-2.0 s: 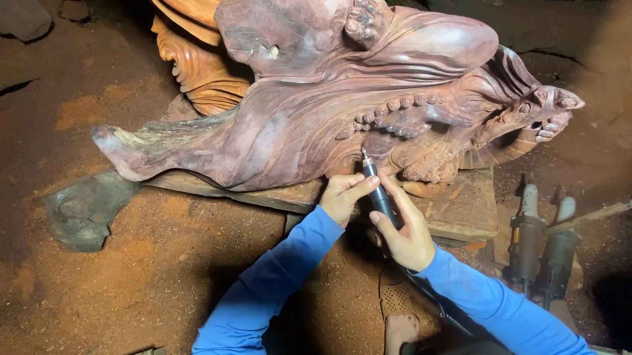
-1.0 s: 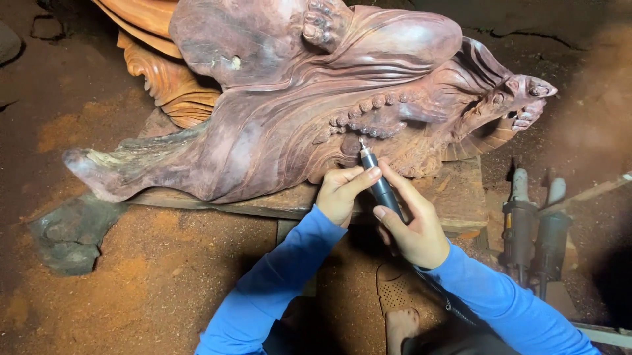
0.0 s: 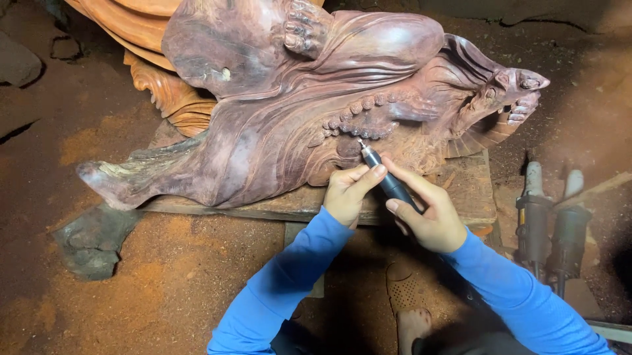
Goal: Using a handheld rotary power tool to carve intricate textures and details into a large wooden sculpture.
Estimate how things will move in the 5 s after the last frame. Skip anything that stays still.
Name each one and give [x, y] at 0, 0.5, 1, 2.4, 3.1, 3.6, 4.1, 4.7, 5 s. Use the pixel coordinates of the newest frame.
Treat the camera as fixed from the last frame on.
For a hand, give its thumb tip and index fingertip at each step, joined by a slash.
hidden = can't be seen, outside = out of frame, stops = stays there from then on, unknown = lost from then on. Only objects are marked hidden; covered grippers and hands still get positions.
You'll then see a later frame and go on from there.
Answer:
black handheld rotary carving tool: [389, 183] [378, 189] [401, 175] [349, 200] [353, 196] [356, 198] [352, 197] [357, 199] [366, 200]
left hand: [387, 166]/[391, 166] [377, 176]/[381, 178] [394, 167]/[396, 165] [347, 187]/[350, 181] [352, 187]/[352, 179] [355, 189]/[354, 179] [353, 186]/[353, 178] [355, 189]/[354, 179] [365, 190]/[360, 178]
right hand: [387, 199]/[383, 156] [378, 207]/[373, 170] [397, 193]/[395, 158] [343, 209]/[347, 181] [347, 207]/[356, 179] [350, 209]/[361, 181] [345, 208]/[356, 178] [352, 210]/[361, 181] [360, 210]/[371, 182]

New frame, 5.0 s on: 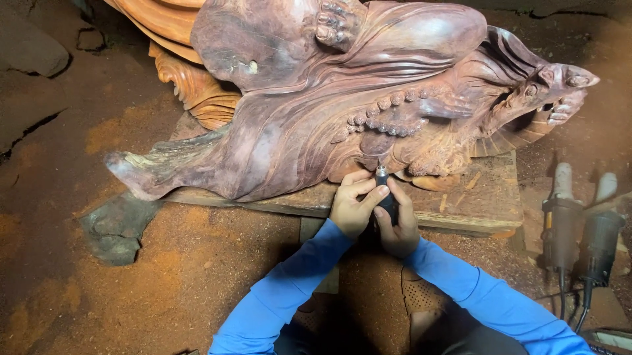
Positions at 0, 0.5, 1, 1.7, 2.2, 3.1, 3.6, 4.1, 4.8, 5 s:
black handheld rotary carving tool: [386, 198] [383, 197] [383, 202] [397, 226] [449, 223] [485, 145] [488, 139] [489, 137] [498, 137] [502, 135]
left hand: [385, 188]/[380, 176] [379, 190]/[378, 180] [380, 195]/[379, 184] [395, 214]/[397, 206] [448, 213]/[452, 209] [471, 146]/[476, 141] [478, 140]/[482, 133] [478, 140]/[481, 130] [492, 142]/[492, 128] [496, 143]/[496, 128]
right hand: [379, 208]/[392, 180] [376, 208]/[385, 181] [379, 216]/[385, 185] [390, 236]/[398, 205] [443, 240]/[446, 204] [484, 160]/[493, 123] [484, 155]/[493, 118] [487, 153]/[496, 118] [499, 156]/[515, 121] [501, 156]/[518, 120]

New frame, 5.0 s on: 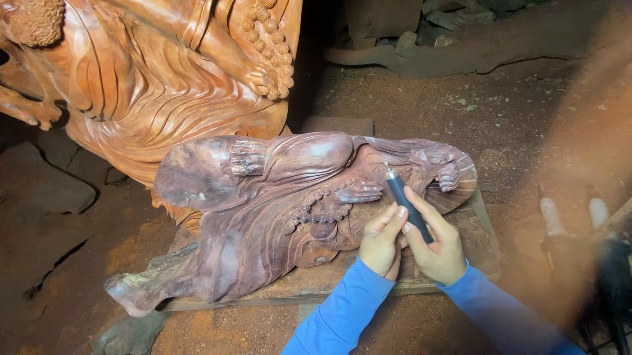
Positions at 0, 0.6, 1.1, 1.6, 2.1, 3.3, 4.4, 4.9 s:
left hand: [407, 208]/[409, 195] [409, 204]/[411, 191] [412, 205]/[425, 191] [399, 193]/[411, 181] [406, 193]/[411, 190] [412, 205]/[422, 192] [412, 205]/[418, 191] [407, 197]/[412, 187]
right hand: [408, 221]/[406, 190] [404, 218]/[406, 182] [424, 230]/[400, 186] [404, 221]/[392, 183] [411, 225]/[395, 187] [417, 224]/[410, 196] [414, 225]/[405, 196] [408, 221]/[393, 186]

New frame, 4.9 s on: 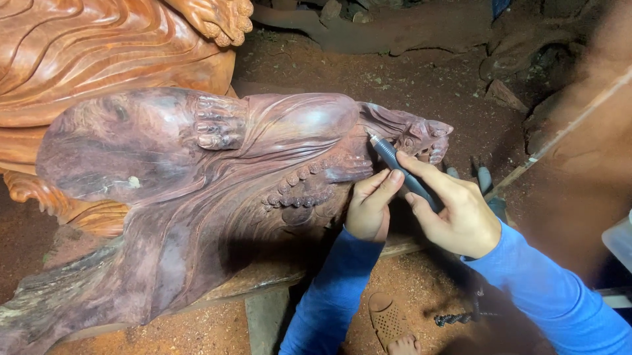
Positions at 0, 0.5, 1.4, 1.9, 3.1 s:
black handheld rotary carving tool: [405, 175] [414, 175] [427, 198] [406, 166] [393, 169]
left hand: [406, 169]/[410, 158] [416, 173]/[416, 162] [426, 189]/[432, 179] [397, 153]/[411, 152] [386, 172]/[396, 163]
right hand: [411, 194]/[398, 157] [417, 198]/[408, 161] [425, 217]/[428, 183] [403, 187]/[405, 151] [391, 191]/[400, 156]

